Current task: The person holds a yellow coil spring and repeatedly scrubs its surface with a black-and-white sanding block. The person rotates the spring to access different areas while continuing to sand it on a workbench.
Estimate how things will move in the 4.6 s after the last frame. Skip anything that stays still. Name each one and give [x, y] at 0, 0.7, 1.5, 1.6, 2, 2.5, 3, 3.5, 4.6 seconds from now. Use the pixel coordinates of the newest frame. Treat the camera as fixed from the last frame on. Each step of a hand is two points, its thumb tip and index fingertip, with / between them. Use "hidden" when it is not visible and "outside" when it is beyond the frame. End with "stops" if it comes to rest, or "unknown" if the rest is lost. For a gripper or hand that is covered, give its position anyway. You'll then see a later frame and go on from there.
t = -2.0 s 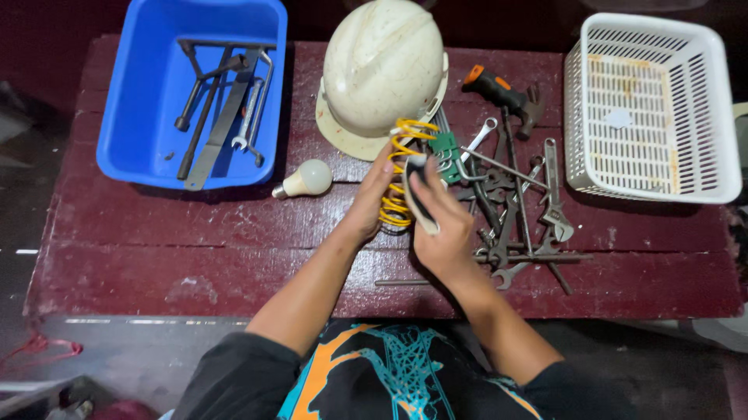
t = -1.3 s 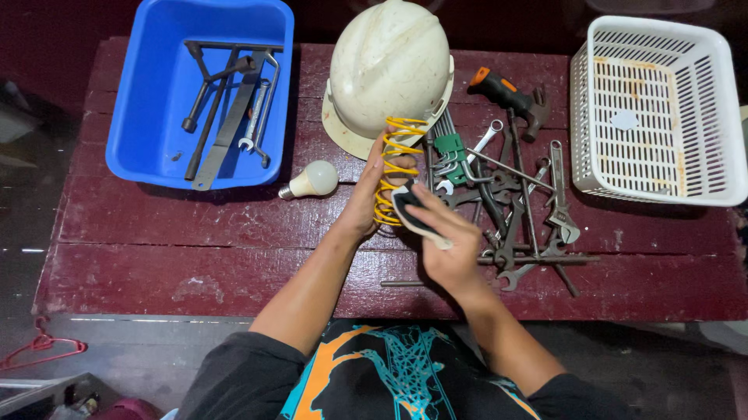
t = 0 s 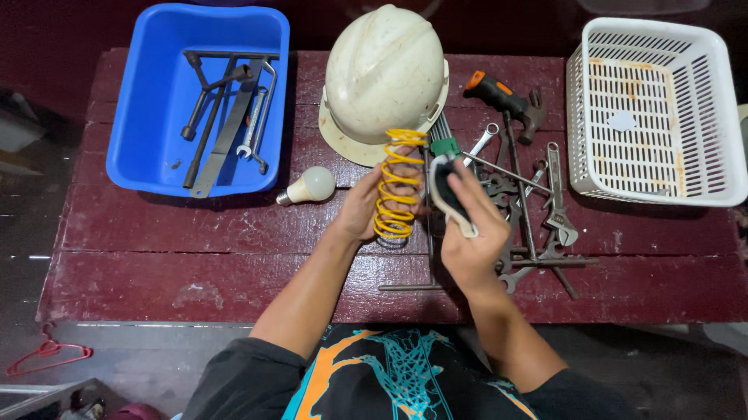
yellow coil spring: [401, 184] [405, 188] [395, 182] [395, 184] [416, 200] [409, 193] [400, 189] [396, 181] [386, 168]
black-and-white sanding block: [450, 195] [461, 175] [409, 211] [407, 219] [442, 176] [474, 196] [412, 222] [397, 214] [401, 225]
left hand: [381, 162]/[411, 151] [385, 162]/[422, 159] [378, 160]/[386, 130] [372, 160]/[386, 134] [410, 180]/[419, 146] [391, 165]/[415, 153] [384, 162]/[396, 138] [379, 160]/[387, 133] [365, 158]/[373, 134]
right hand: [455, 207]/[450, 175] [466, 191]/[461, 152] [423, 221]/[408, 192] [428, 226]/[408, 201] [450, 197]/[442, 158] [478, 206]/[466, 179] [434, 227]/[410, 205] [407, 234]/[391, 206] [410, 236]/[400, 217]

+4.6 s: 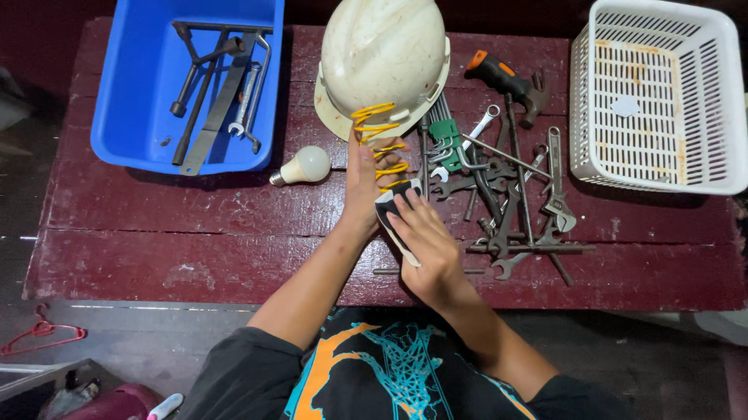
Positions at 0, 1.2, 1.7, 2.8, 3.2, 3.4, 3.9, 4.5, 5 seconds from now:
yellow coil spring: [383, 155] [387, 175] [410, 180] [407, 184] [424, 178] [415, 174] [422, 172] [421, 171] [427, 184]
black-and-white sanding block: [399, 215] [431, 186] [440, 186] [445, 167] [440, 182] [438, 188] [436, 181] [448, 193] [439, 193]
left hand: [362, 144]/[370, 119] [382, 206]/[346, 148] [396, 208]/[376, 191] [371, 174]/[376, 182] [366, 168]/[369, 182] [367, 174]/[372, 184] [389, 191]/[386, 189] [402, 206]/[395, 162] [371, 169]/[370, 149]
right hand: [408, 227]/[397, 206] [443, 202]/[438, 154] [444, 205]/[438, 159] [455, 208]/[434, 172] [447, 205]/[443, 161] [445, 212]/[433, 169] [443, 205]/[433, 159] [452, 213]/[445, 166] [445, 216]/[442, 163]

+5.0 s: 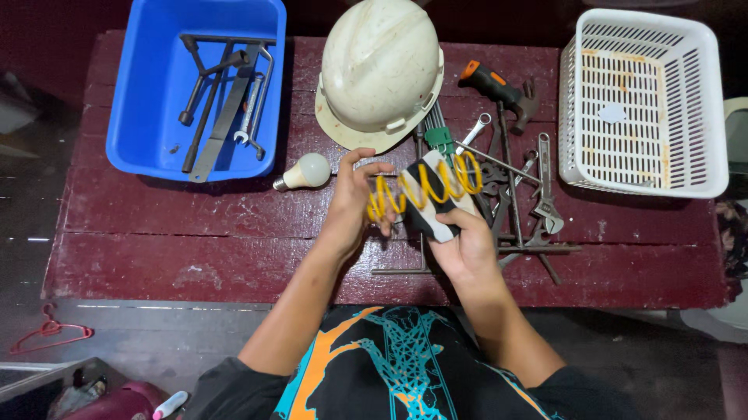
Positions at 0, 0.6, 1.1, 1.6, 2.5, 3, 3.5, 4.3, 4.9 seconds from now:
yellow coil spring: [424, 188] [428, 182] [410, 171] [419, 182] [421, 187] [391, 169] [387, 170] [409, 184] [399, 189]
left hand: [373, 174]/[372, 155] [415, 220]/[408, 182] [389, 184]/[382, 160] [388, 182]/[389, 171] [383, 181]/[389, 178] [358, 183]/[358, 170] [373, 192]/[364, 175] [397, 217]/[387, 188] [366, 192]/[376, 196]
right hand: [442, 217]/[439, 168] [444, 213]/[438, 169] [435, 216]/[431, 166] [436, 216]/[432, 163] [431, 214]/[427, 159] [446, 207]/[437, 152] [446, 205]/[437, 153] [445, 206]/[434, 159] [445, 214]/[431, 170]

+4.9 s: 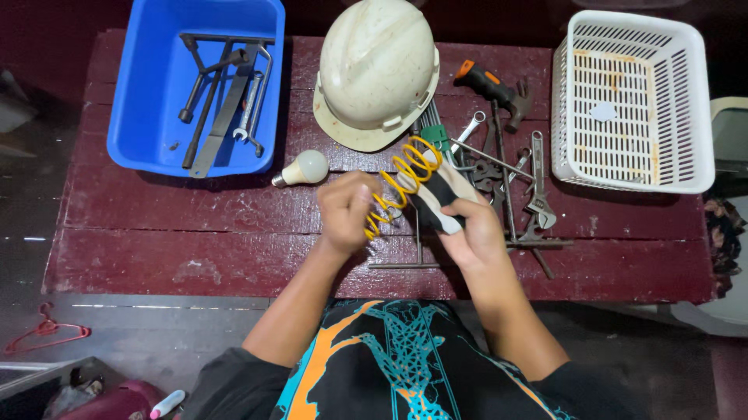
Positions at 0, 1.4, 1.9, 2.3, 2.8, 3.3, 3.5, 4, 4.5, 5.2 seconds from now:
yellow coil spring: [399, 184] [393, 147] [393, 157] [413, 166] [392, 159] [399, 167] [418, 186] [402, 181] [395, 189] [373, 171]
black-and-white sanding block: [442, 192] [386, 236] [376, 229] [371, 192] [403, 216] [417, 229] [447, 208] [430, 194] [421, 189] [418, 186]
left hand: [366, 187]/[376, 191] [340, 139]/[364, 150] [340, 146]/[362, 159] [341, 154]/[367, 162] [327, 139]/[363, 157] [329, 156]/[365, 172] [347, 167]/[386, 193] [342, 174]/[373, 186] [341, 178]/[374, 190] [303, 149]/[345, 171]
right hand: [445, 210]/[431, 166] [413, 242]/[381, 218] [395, 244]/[368, 216] [389, 215]/[358, 188] [429, 234]/[401, 207] [428, 232]/[412, 219] [464, 221]/[442, 183] [436, 212]/[433, 168] [425, 208]/[419, 166] [420, 204]/[415, 160]

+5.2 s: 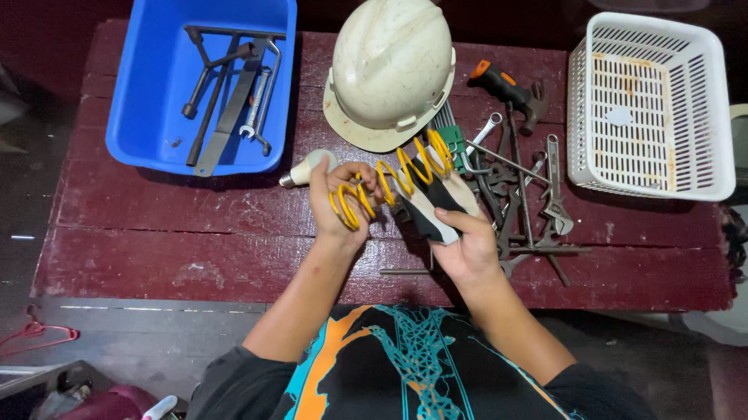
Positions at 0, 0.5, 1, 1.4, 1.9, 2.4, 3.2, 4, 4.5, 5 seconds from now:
yellow coil spring: [392, 180] [417, 189] [431, 194] [403, 181] [401, 172] [392, 168] [407, 193] [406, 147] [420, 151] [422, 165]
black-and-white sanding block: [437, 196] [441, 191] [443, 192] [449, 194] [451, 189] [447, 186] [443, 195] [399, 228] [411, 218] [464, 179]
left hand: [320, 157]/[363, 179] [334, 166]/[389, 175] [418, 229]/[403, 183] [376, 196]/[374, 182] [373, 178]/[373, 174] [375, 191]/[366, 181] [397, 220]/[384, 206] [330, 141]/[373, 160] [347, 137]/[385, 162] [357, 143]/[392, 171]
right hand: [440, 214]/[433, 170] [447, 205]/[443, 166] [453, 201]/[447, 166] [449, 205]/[445, 165] [448, 206]/[448, 157] [447, 208]/[441, 161] [444, 213]/[434, 167] [409, 240]/[394, 211] [420, 228]/[413, 192] [463, 195]/[462, 153]

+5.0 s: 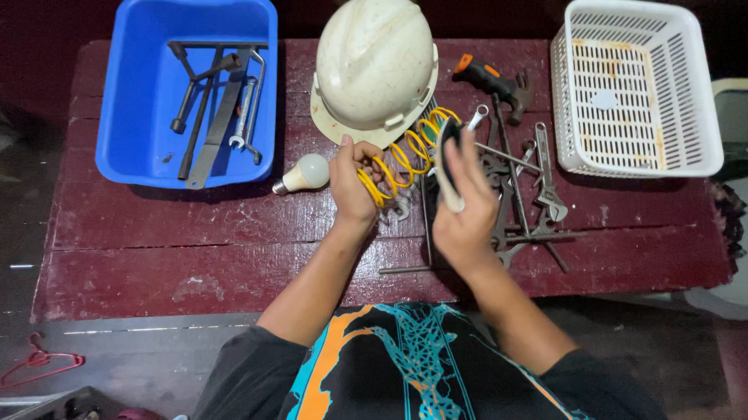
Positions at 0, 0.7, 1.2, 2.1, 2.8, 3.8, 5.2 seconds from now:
yellow coil spring: [408, 156] [409, 158] [410, 163] [404, 149] [428, 165] [401, 152] [401, 159]
black-and-white sanding block: [449, 166] [440, 168] [454, 156] [386, 227] [453, 167] [444, 166] [440, 176]
left hand: [342, 139]/[379, 164] [355, 139]/[385, 165] [369, 145]/[394, 168] [349, 139]/[380, 161] [427, 196]/[413, 152] [403, 188]/[383, 149] [401, 188]/[386, 133]
right hand: [449, 183]/[445, 140] [448, 187]/[434, 150] [470, 173]/[454, 133] [406, 236]/[382, 213] [461, 169]/[455, 136] [448, 186]/[445, 136] [441, 195]/[435, 149]

